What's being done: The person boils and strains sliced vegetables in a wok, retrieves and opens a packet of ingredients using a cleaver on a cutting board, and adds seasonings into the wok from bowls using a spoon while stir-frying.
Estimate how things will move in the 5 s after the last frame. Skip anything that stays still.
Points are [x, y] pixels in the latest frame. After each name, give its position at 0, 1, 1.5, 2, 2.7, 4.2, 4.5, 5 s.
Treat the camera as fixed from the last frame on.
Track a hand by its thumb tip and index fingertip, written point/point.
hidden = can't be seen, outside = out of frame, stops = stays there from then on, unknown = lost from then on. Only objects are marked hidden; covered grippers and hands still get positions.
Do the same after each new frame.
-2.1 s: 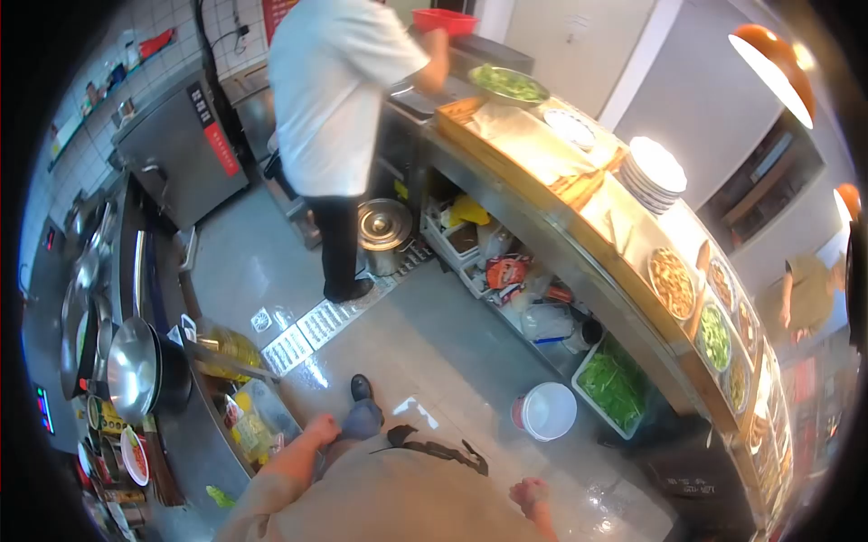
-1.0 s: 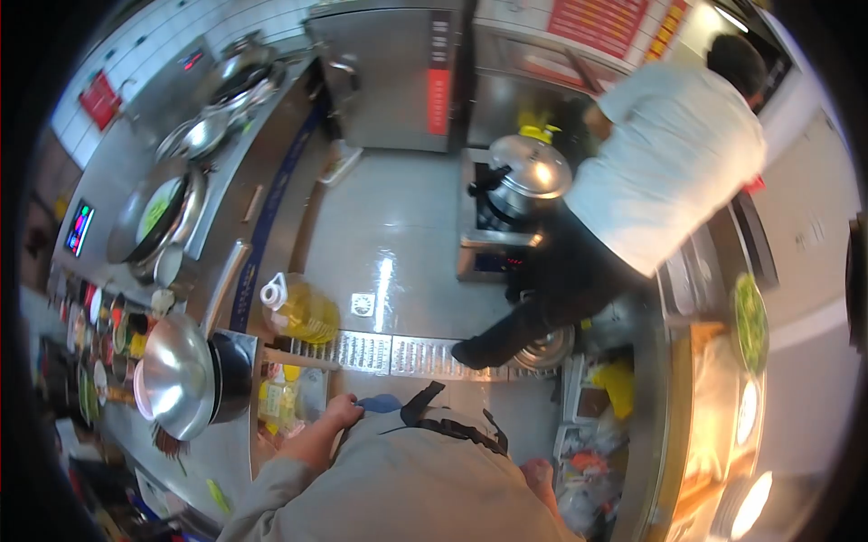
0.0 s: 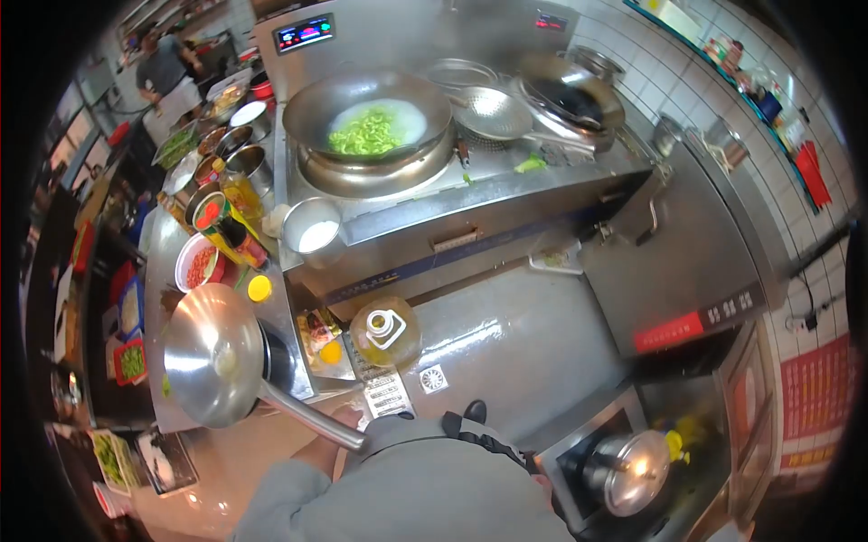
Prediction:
metal spatula with wooden handle: [462, 152] [462, 152] [469, 138] [476, 123] [448, 90] [404, 115] [408, 110] [411, 99]
left hand: [361, 412]/[357, 421] [424, 334]/[418, 343] [443, 352]/[437, 357] [466, 343]/[461, 348] [444, 326]/[434, 334] [443, 338]/[435, 348] [450, 330]/[442, 342] [438, 335]/[431, 344]
right hand: [519, 481]/[522, 486] [533, 211]/[533, 211] [458, 154]/[460, 137] [479, 122]/[472, 115] [491, 106]/[480, 97] [423, 106]/[419, 109] [443, 108]/[431, 105] [452, 100]/[437, 92]

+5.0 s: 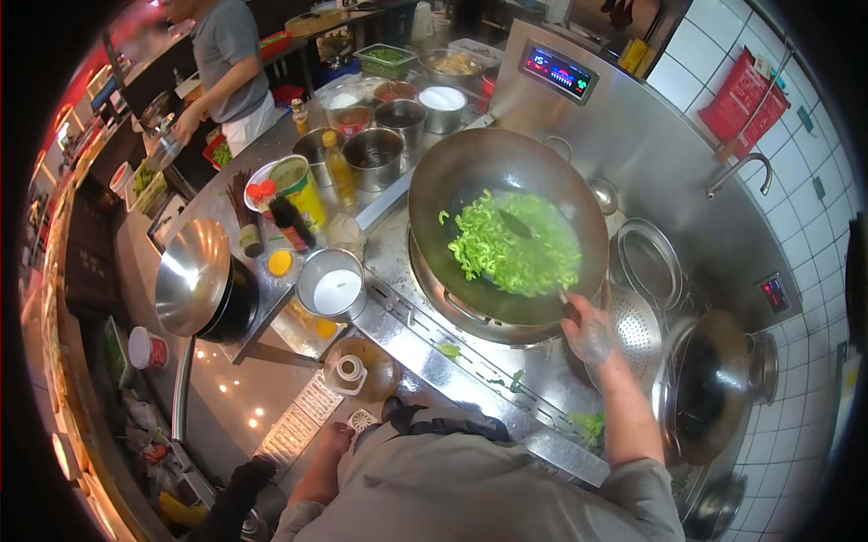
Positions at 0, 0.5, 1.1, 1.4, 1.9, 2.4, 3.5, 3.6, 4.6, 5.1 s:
metal spatula with wooden handle: [545, 267] [557, 282] [516, 255] [554, 293] [538, 266] [539, 283] [562, 324] [563, 324] [559, 318] [550, 316]
left hand: [354, 431]/[347, 428] [354, 442]/[347, 436] [352, 440]/[345, 436] [349, 450]/[341, 444] [352, 428]/[346, 425] [354, 444]/[346, 441] [362, 441]/[355, 436] stops
right hand: [569, 322]/[569, 294] [582, 333]/[580, 304] [542, 300]/[534, 274] [588, 337]/[575, 312] [566, 307]/[554, 285] [581, 332]/[564, 309] [541, 383]/[559, 362] [542, 389]/[561, 368] [556, 392]/[569, 373] [562, 369]/[565, 343]

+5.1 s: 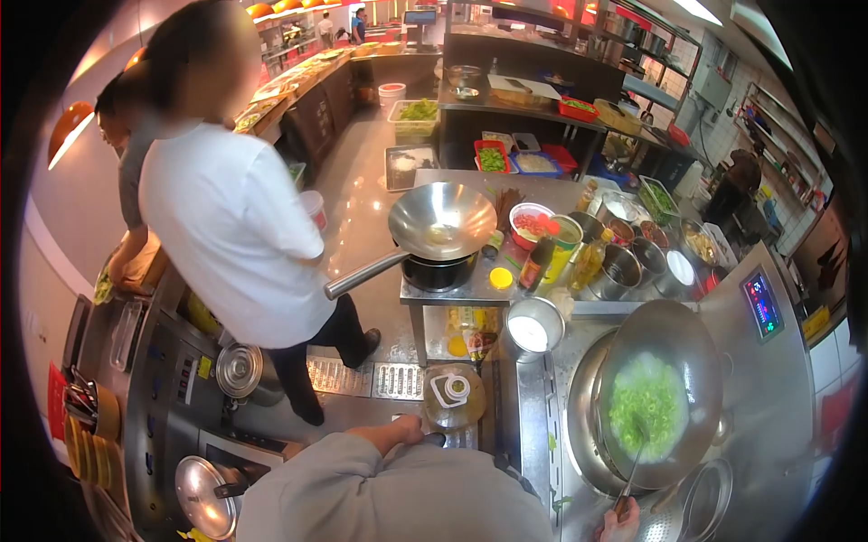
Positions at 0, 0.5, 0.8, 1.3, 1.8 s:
right hand: [611, 513]/[627, 499] [660, 514]/[671, 507] [646, 521]/[656, 514] [656, 517]/[663, 517] [680, 499]/[671, 498]

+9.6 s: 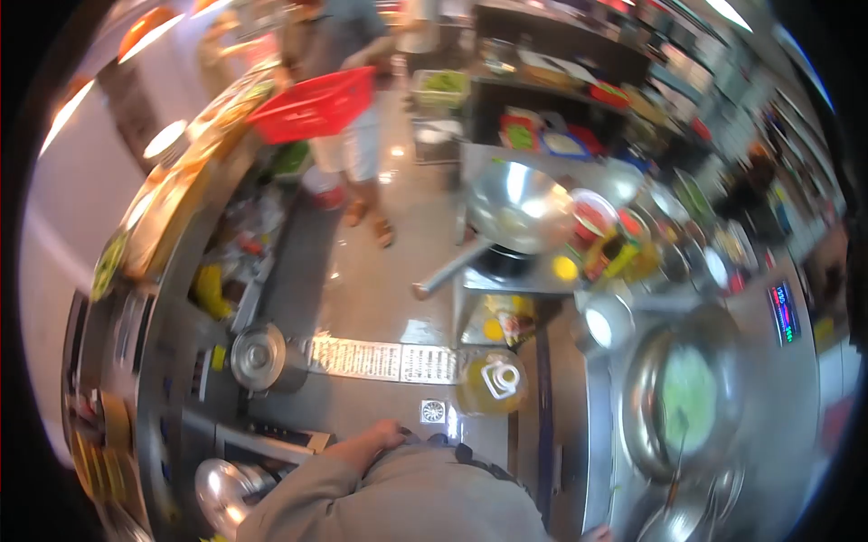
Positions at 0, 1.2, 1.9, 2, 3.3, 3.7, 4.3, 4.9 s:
metal spatula with wooden handle: [678, 463] [703, 454] [729, 458] [726, 452] [708, 424] [693, 434] [730, 442] [722, 397]
left hand: [405, 440]/[399, 435] [508, 427]/[499, 416] [468, 403]/[459, 394] [469, 404]/[461, 396] [464, 406]/[457, 398] [470, 404]/[463, 395] [436, 408]/[433, 403] [469, 408]/[462, 400]
right hand: [607, 532]/[613, 531] [675, 498]/[693, 481] [710, 491]/[711, 488] [709, 479]/[710, 477] [710, 461]/[710, 458] [697, 452]/[693, 452] [727, 469]/[727, 467] [730, 426]/[728, 424]

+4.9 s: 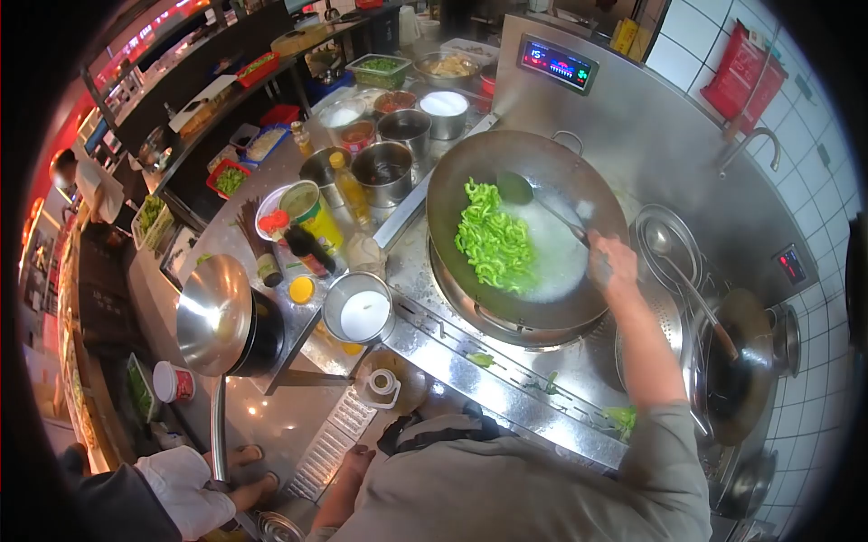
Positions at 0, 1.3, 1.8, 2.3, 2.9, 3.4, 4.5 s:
metal spatula with wooden handle: [560, 217] [576, 298] [522, 222] [536, 295] [581, 299] [557, 306] [557, 306]
left hand: [374, 451]/[366, 447] [376, 447]/[371, 444] [381, 435]/[375, 433] [364, 458]/[360, 455] [375, 444]/[369, 443] [389, 447]/[379, 442] [378, 441]/[371, 438]
right hand: [594, 248]/[591, 244] [607, 350]/[608, 324] [548, 273]/[543, 249] [576, 363]/[577, 329] [595, 355]/[602, 332] [666, 394]/[669, 391] [585, 364]/[599, 344]

